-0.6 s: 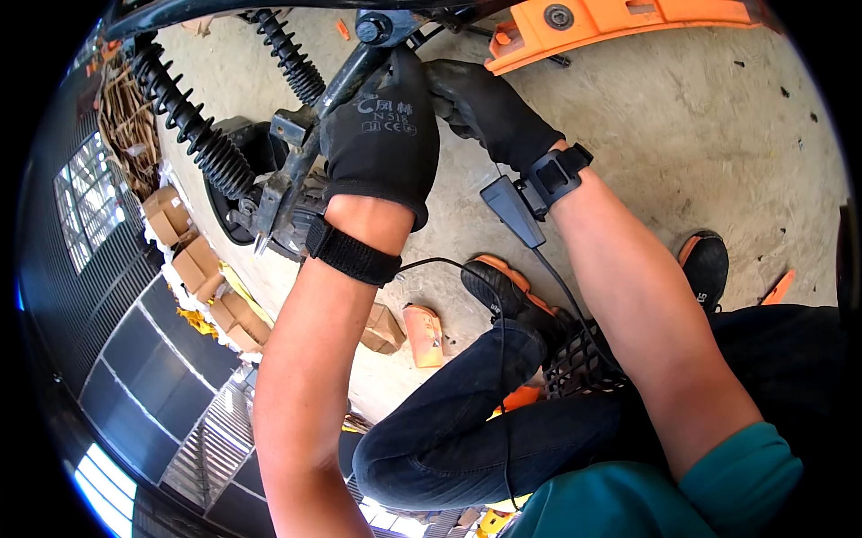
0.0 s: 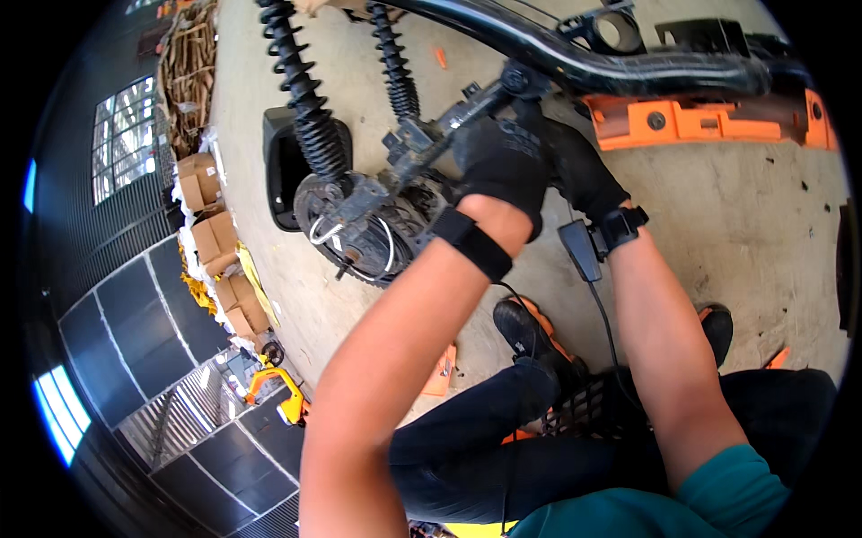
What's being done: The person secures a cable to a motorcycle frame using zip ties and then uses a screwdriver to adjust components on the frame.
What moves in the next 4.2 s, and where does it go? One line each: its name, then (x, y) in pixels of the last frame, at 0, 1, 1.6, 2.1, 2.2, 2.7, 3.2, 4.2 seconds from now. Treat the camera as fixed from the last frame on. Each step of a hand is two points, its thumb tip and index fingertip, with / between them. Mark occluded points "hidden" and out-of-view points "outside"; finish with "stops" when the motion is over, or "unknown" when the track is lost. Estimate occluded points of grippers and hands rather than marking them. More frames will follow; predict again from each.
thin black cable: hidden (472, 148) (520, 105) (511, 106) (509, 107) (496, 124) (526, 107) (517, 108)
left hand: (523, 134)/(519, 104) (547, 170)/(535, 139) (503, 149)/(507, 115) (499, 164)/(492, 145) (505, 167)/(497, 144) (524, 174)/(523, 159) (523, 157)/(531, 118) (480, 158)/(492, 103)
right hand: (531, 123)/(514, 123) (539, 109)/(521, 105) (516, 107)/(520, 136) (516, 108)/(517, 138) (522, 106)/(517, 140) (507, 113)/(510, 125) (513, 115)/(509, 137) (516, 116)/(514, 149)

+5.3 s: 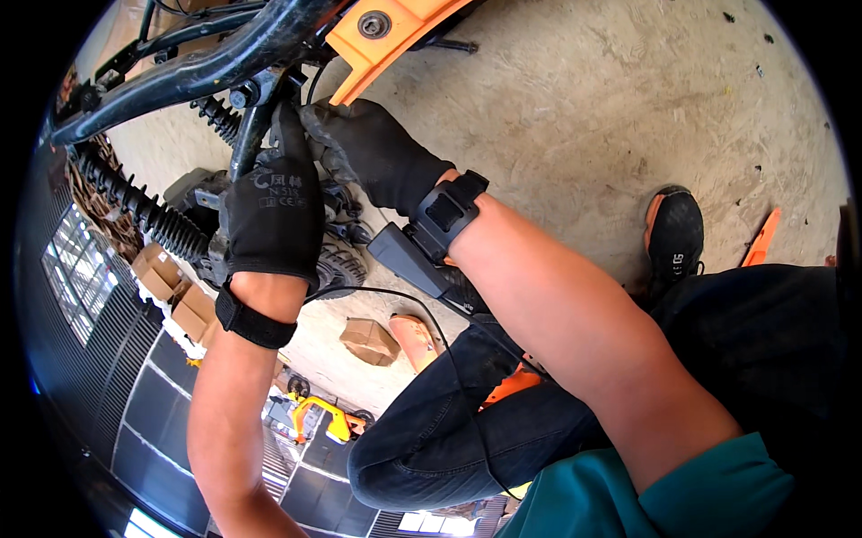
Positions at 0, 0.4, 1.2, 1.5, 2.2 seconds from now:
thin black cable: (308, 98) (309, 95) (310, 113) stops
right hand: (311, 102)/(298, 126) (302, 113)/(307, 108) (304, 106)/(310, 123) (301, 98)/(308, 123) (301, 103)/(299, 122)

